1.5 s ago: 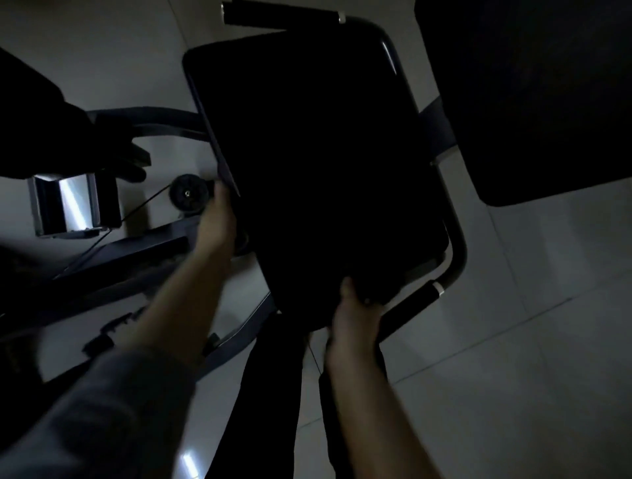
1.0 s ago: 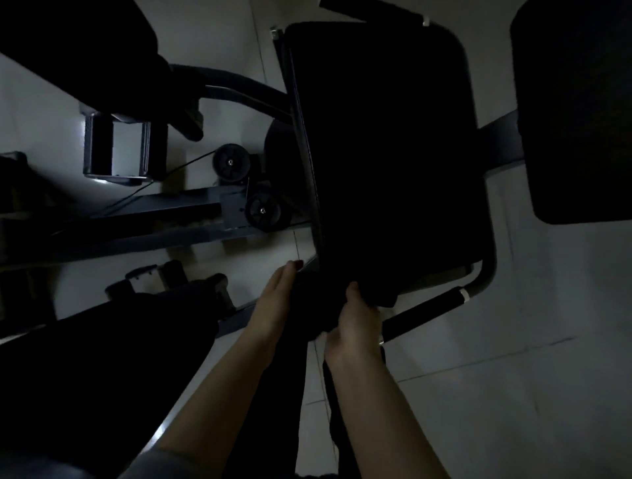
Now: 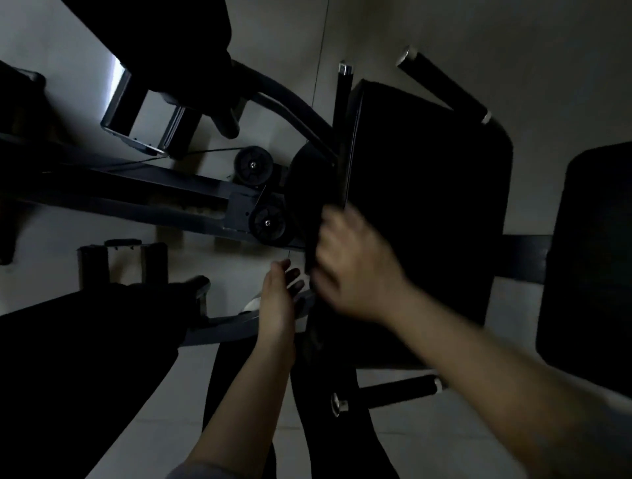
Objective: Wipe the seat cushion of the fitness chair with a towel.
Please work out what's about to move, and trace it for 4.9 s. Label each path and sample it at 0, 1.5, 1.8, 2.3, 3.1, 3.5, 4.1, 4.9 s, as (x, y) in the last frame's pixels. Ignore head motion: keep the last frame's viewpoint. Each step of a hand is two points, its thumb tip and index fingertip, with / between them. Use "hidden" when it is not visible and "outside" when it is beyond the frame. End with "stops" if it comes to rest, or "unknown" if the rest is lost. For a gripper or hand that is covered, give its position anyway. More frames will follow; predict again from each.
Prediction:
dark towel: (331, 252) (426, 244) (448, 102) (400, 318) (407, 247) (423, 169) (369, 282) (347, 281)
left hand: (277, 262)/(295, 258) (320, 187)/(317, 209) (320, 188)/(313, 205) (314, 193)/(312, 204) (346, 169)/(342, 202) (347, 172)/(349, 206) (342, 245)/(380, 260) (332, 281)/(352, 293)
right hand: (323, 272)/(336, 255) (418, 243)/(423, 231) (450, 109)/(458, 89) (374, 327)/(389, 293) (389, 258)/(384, 240) (436, 184)/(456, 145) (322, 313)/(362, 275) (323, 314)/(357, 271)

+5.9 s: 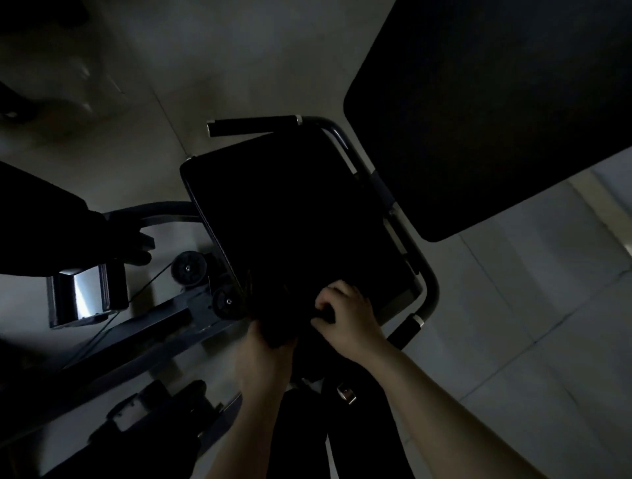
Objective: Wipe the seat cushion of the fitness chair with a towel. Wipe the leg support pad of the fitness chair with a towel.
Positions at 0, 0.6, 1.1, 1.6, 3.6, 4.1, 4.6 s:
dark towel: (291, 311) outside outside outside outside outside outside
left hand: (296, 328)/(273, 316) outside outside outside outside unknown
right hand: (311, 313)/(317, 305) (97, 390)/(57, 404) outside outside outside unknown

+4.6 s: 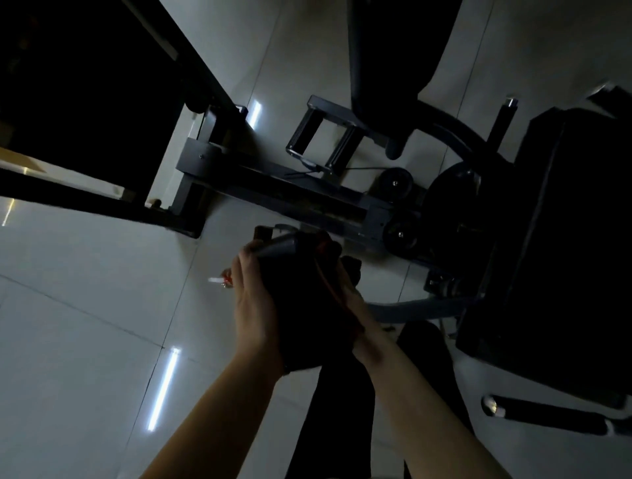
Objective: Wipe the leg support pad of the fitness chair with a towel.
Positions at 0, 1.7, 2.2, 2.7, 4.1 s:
dark towel: (334, 286) (427, 57) (410, 51) (386, 43) (402, 76)
left hand: (242, 240)/(266, 243) outside outside outside outside
right hand: (328, 272)/(324, 260) (441, 27)/(423, 48) unknown

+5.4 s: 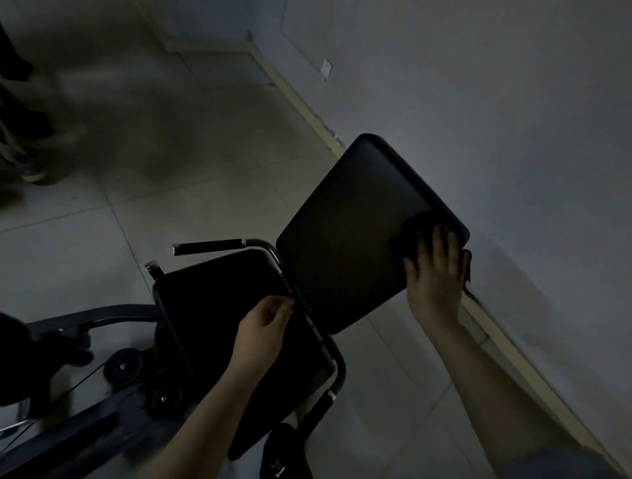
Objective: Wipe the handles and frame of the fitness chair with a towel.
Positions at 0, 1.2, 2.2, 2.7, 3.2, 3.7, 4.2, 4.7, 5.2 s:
dark towel: (430, 242) (367, 140) (385, 296) (444, 205) (339, 162) (285, 233) (301, 296) (280, 248) (346, 335)
left hand: (288, 303)/(296, 301) (403, 217)/(347, 172) (387, 232)/(346, 182) (352, 225)/(333, 205) (281, 239)/(272, 234) (234, 325)/(214, 276) (234, 326)/(217, 277) (240, 369)/(224, 312) (238, 374)/(226, 310)
right hand: (408, 259)/(423, 236) (346, 133)/(359, 146) (373, 289)/(387, 302) (416, 201)/(437, 190) (326, 177)/(329, 174) (268, 247)/(265, 242) (307, 304)/(295, 301) (286, 275)/(272, 259) (354, 348)/(335, 343)

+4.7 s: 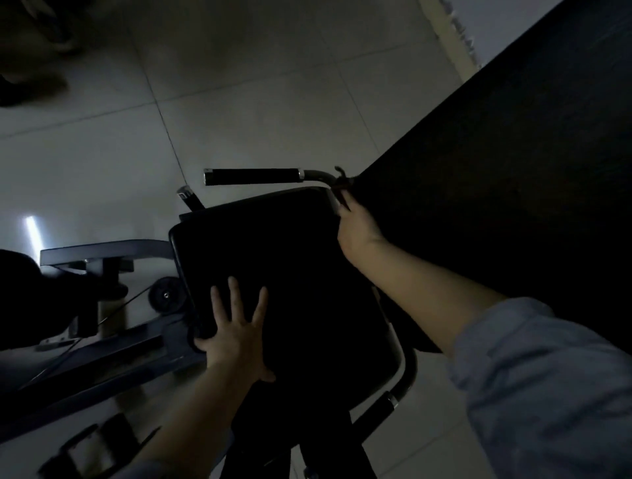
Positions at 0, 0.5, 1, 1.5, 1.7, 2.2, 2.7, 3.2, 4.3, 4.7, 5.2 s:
dark towel: (354, 196) (436, 345) outside outside outside (529, 81) (499, 182) (428, 314) (342, 157) (224, 176) (323, 175)
left hand: (276, 371)/(262, 284) (273, 374)/(265, 282) (394, 318)/(365, 270) (479, 278)/(452, 241) (397, 267)/(379, 236) (286, 335)/(274, 277) (282, 336)/(272, 277) (280, 337)/(273, 277) (189, 205)/(181, 208) (184, 208)/(190, 227) (189, 208)/(197, 228)
right hand: (358, 240)/(338, 211) (445, 370)/(415, 351) outside (619, 143)/outside (510, 67)/outside (462, 148)/(479, 72) (450, 231)/(452, 166) (443, 357)/(402, 317) (331, 179)/(328, 169) (231, 191)/(204, 161) (324, 179)/(322, 172)

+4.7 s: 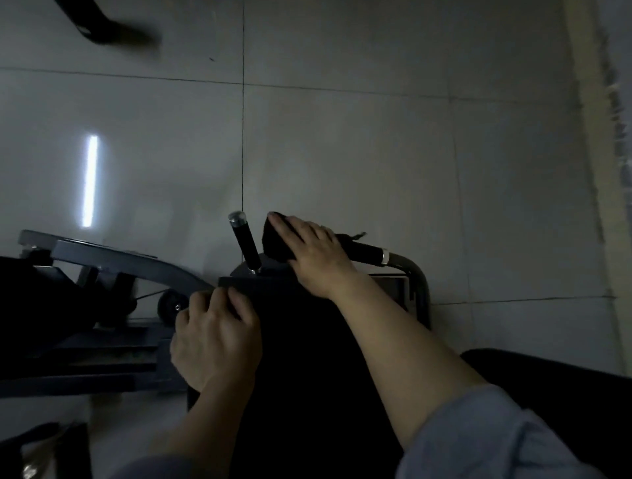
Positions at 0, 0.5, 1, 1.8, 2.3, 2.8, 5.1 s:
dark towel: (291, 240) (410, 267) (310, 235) (389, 253) (368, 244) (344, 234) (391, 256)
right hand: (293, 260)/(274, 213) (411, 277)/(409, 261) (298, 237)/(286, 219) (392, 259)/(391, 244) unknown

